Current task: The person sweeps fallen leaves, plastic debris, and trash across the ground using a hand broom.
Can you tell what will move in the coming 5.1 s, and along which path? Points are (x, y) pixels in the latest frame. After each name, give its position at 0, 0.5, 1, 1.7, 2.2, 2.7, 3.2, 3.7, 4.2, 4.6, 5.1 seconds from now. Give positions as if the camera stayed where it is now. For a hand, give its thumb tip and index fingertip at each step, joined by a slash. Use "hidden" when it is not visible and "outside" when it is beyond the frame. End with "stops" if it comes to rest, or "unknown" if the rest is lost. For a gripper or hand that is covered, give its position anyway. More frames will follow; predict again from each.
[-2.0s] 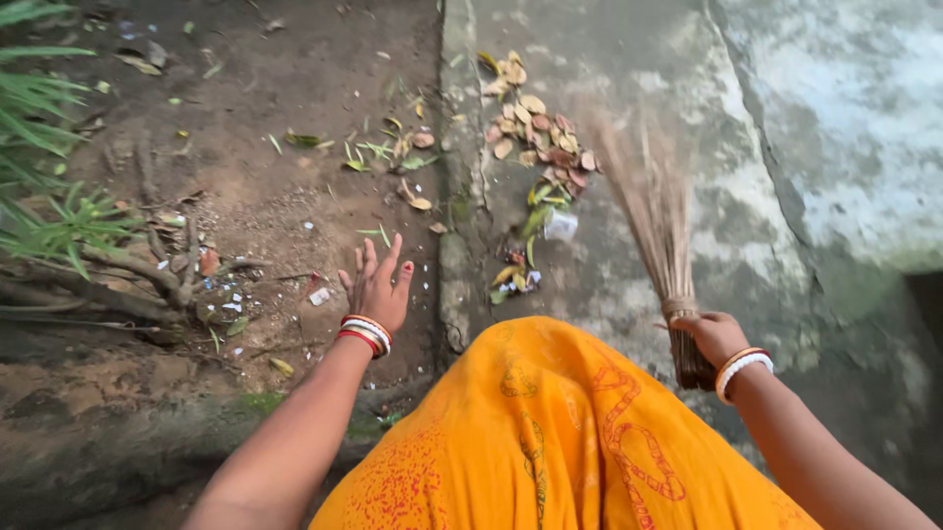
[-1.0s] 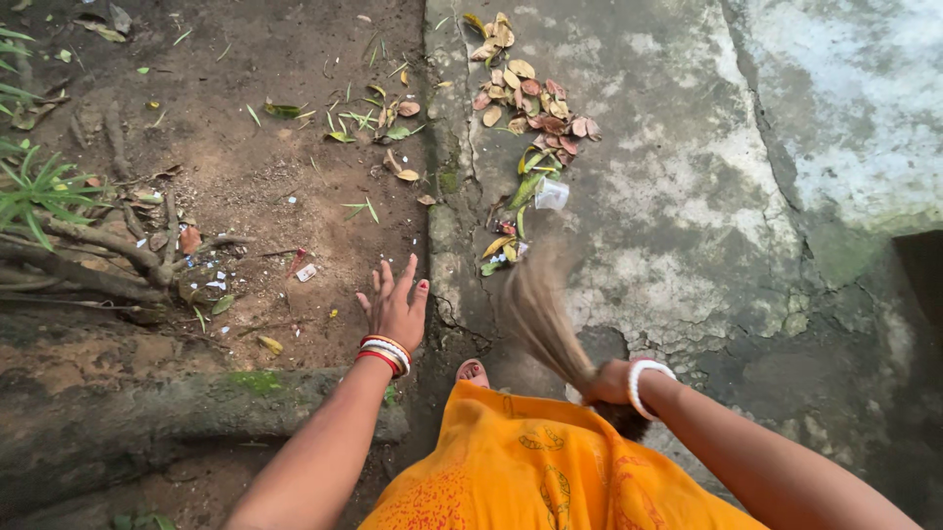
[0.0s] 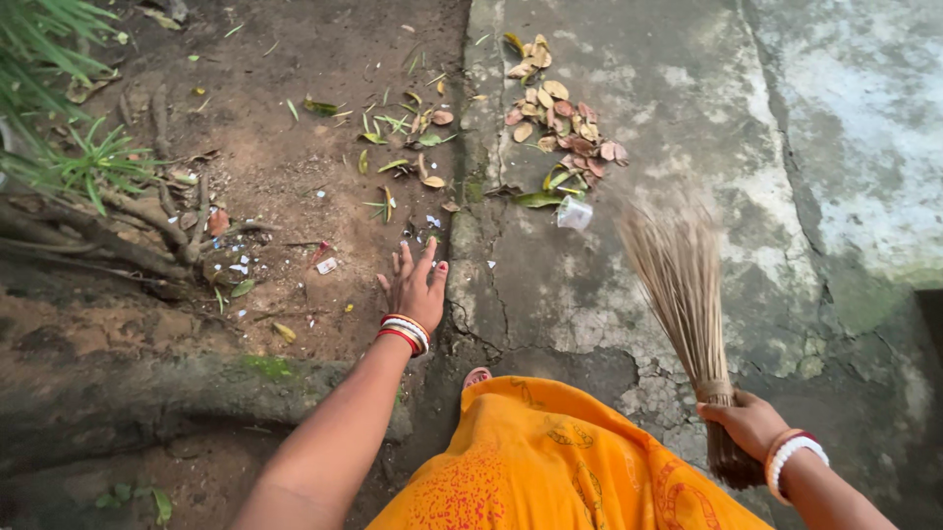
straw hand broom: (695, 339) (517, 334) (528, 274) (677, 311) (565, 278) (599, 247) (708, 231) (758, 169) (729, 171) (670, 198) (700, 232)
small clear plastic cup: (575, 213) (575, 213) (575, 213) (575, 213) (519, 194) (382, 176) stops
pile of fallen leaves: (561, 127) (561, 127) (561, 127) (561, 127) (561, 127) (561, 127) (561, 127) (561, 127) (561, 127) (632, 46) (578, 76)
left hand: (444, 266)/(433, 239) (403, 282)/(388, 256) (408, 260)/(394, 233) (414, 252)/(402, 225) (392, 266)/(378, 239) (414, 238)/(401, 211) (432, 210)/(417, 179) (467, 158)/(447, 132) (487, 151)/(464, 127) (486, 159)/(465, 136) (463, 190)/(448, 164)
right hand: (697, 407)/(711, 398) (543, 379)/(556, 382) (585, 357)/(589, 313) (664, 349)/(679, 363) (588, 351)/(600, 332) (638, 354)/(658, 318) (704, 289)/(705, 284) (746, 209)/(754, 228) (722, 210)/(733, 222) (689, 247)/(695, 240) (729, 313)/(741, 291)

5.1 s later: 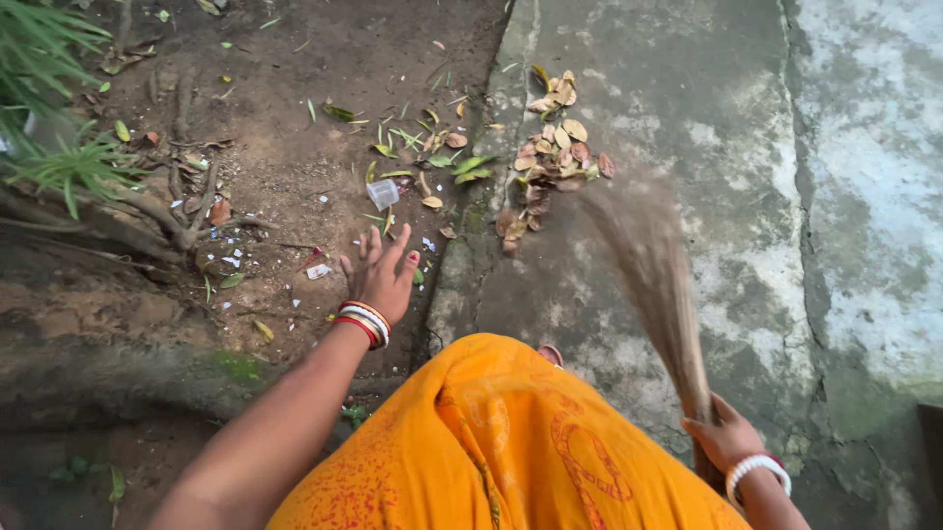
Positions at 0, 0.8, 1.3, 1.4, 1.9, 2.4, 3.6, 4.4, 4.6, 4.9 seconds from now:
straw hand broom: (670, 324) (536, 342) (612, 331) (636, 324) (611, 325) (507, 285) (715, 200) (582, 194) (585, 194) (635, 196)
pile of fallen leaves: (551, 159) (519, 187) (508, 179) (508, 179) (508, 179) (503, 169) (576, 103) (514, 139) (470, 155) (444, 165)
left hand: (415, 257)/(406, 226) (358, 306)/(351, 274) (374, 293)/(364, 260) (374, 292)/(364, 259) (355, 301)/(342, 271) (351, 299)/(338, 269) (419, 195)/(399, 168) (438, 185)/(416, 163) (429, 181)/(409, 158) (410, 190)/(393, 166)
right hand: (682, 419)/(702, 394) (554, 415)/(564, 405) (652, 440)/(671, 395) (667, 435)/(688, 396) (599, 363)/(613, 376) (545, 353)/(553, 336) (700, 240)/(708, 255) (615, 257)/(615, 249) (631, 257)/(630, 239) (691, 285)/(692, 256)

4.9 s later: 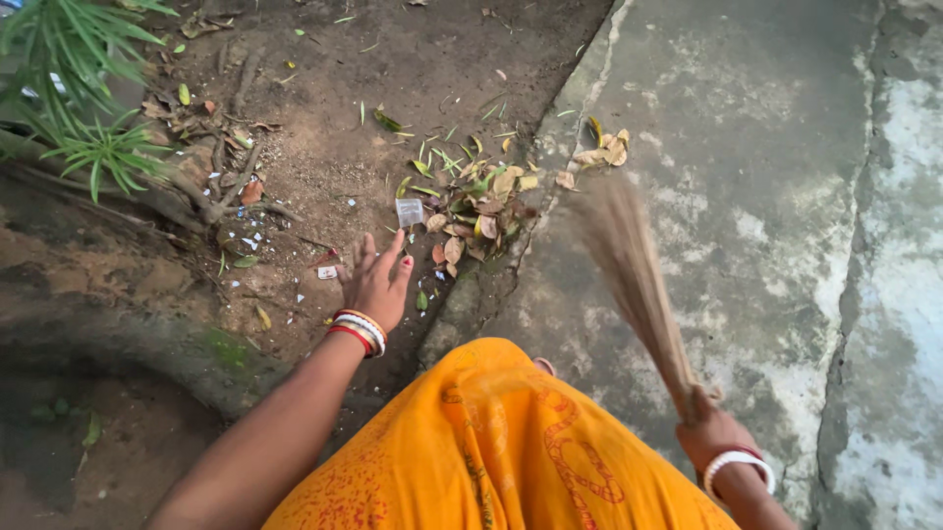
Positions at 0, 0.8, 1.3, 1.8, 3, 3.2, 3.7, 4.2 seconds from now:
straw hand broom: (648, 309) (563, 344) (574, 324) (704, 295) (591, 222) (613, 223) (707, 207) (757, 154)
pile of fallen leaves: (479, 206) (479, 206) (479, 206) (479, 206) (473, 195) (459, 199) stops
left hand: (410, 262)/(400, 232) (320, 301)/(313, 267) (351, 289)/(343, 256) (412, 233)/(402, 204) (468, 202)/(452, 176) (449, 193)/(436, 165) (433, 185)/(421, 157) (483, 163)/(462, 139)
right hand: (684, 425)/(694, 390) (559, 403)/(576, 407) (606, 439)/(620, 402) (695, 376)/(715, 360) (646, 291)/(644, 279) (677, 310)/(672, 278) (712, 286)/(730, 267) (742, 188)/(748, 204)

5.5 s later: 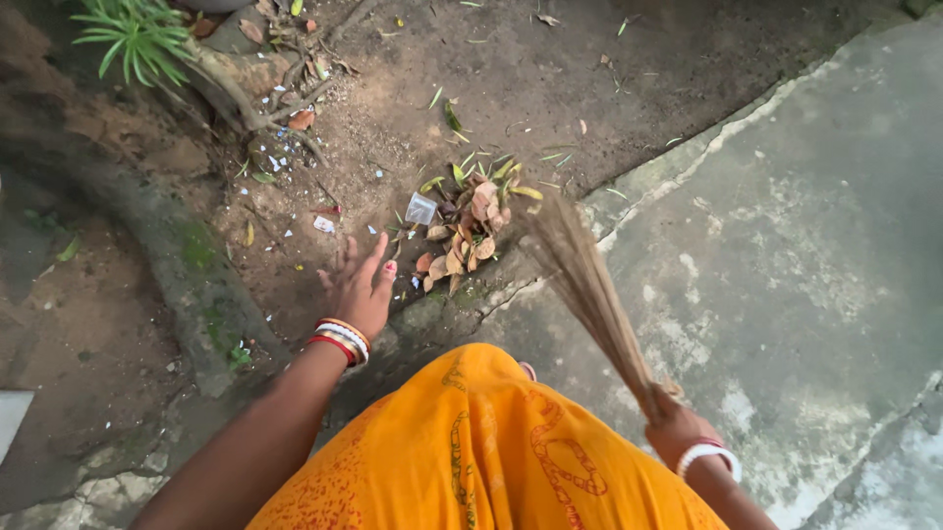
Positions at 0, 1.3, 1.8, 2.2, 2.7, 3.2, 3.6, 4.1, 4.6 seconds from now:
straw hand broom: (598, 306) (580, 343) (747, 299) (725, 297) (636, 257) (676, 302) (556, 274) (648, 264) (673, 225)
left hand: (393, 268)/(383, 235) (333, 262)/(330, 228) (413, 225)/(404, 191) (466, 226)/(451, 197) (468, 225)/(455, 195) (413, 247)/(401, 216) (382, 262)/(368, 233) (393, 242)/(381, 213) (427, 198)/(412, 170)
right hand: (651, 424)/(652, 387) (604, 461)/(627, 426) (718, 349)/(723, 352) (707, 316)/(711, 329) (680, 325)/(677, 302) (660, 357)/(671, 366) (620, 359)/(626, 344) (671, 359)/(684, 346) (671, 263)/(679, 276)

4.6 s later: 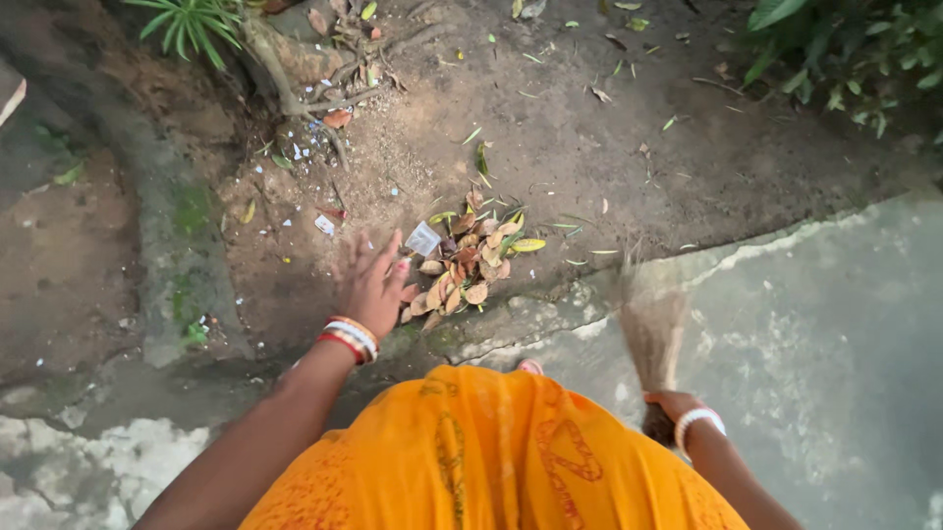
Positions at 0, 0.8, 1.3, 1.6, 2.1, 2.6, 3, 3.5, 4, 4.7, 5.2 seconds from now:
straw hand broom: (653, 350) (605, 278) (737, 283) (718, 284) (640, 254) (637, 282) (597, 248) (596, 255) (635, 218) (555, 178) (608, 177)
pile of fallen leaves: (466, 262) (506, 247) (466, 260) stops
left hand: (405, 268)/(399, 235) (473, 246)/(463, 215) (490, 236)/(480, 206) (458, 253)/(441, 223) (447, 265)/(429, 238) (425, 269)/(405, 242) (393, 280)/(376, 253) (344, 305)/(333, 277) (359, 272)/(338, 245) (422, 292)/(390, 277) (472, 380)/(435, 369)
right hand: (640, 390)/(645, 404) (665, 378)/(660, 348) (721, 343)/(727, 346) (704, 307)/(709, 318) (675, 318)/(677, 302) (637, 333)/(649, 339) (620, 313)/(630, 296) (614, 337)/(620, 345) (630, 283)/(640, 292) (572, 213)/(580, 218) (637, 219)/(639, 226)

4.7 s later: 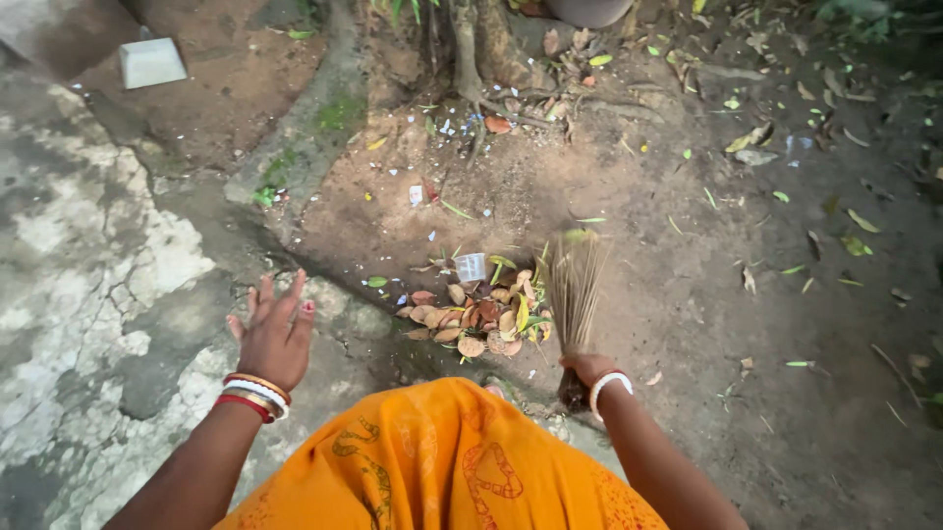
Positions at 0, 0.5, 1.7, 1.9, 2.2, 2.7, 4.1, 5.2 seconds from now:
straw hand broom: (573, 317) (604, 361) (452, 376) (505, 333) (562, 293) (530, 369) (589, 362) (596, 325)
pile of fallen leaves: (483, 311) (483, 311) (494, 340) (502, 342) (532, 353) (540, 334) (573, 298) (575, 259)
left hand: (311, 310)/(304, 276) (269, 416)/(255, 378) outside/(268, 523) (375, 511)/(338, 489) (406, 472)/(370, 452) (427, 454)/(393, 434) (452, 421)/(421, 396) (451, 430)/(419, 405)
right hand: (558, 360)/(564, 370) (595, 423)/(595, 431) (556, 384)/(550, 376) (601, 349)/(597, 337) (630, 327)/(632, 317) (640, 365)/(633, 351) (685, 363)/(683, 357) (705, 363)/(699, 349)

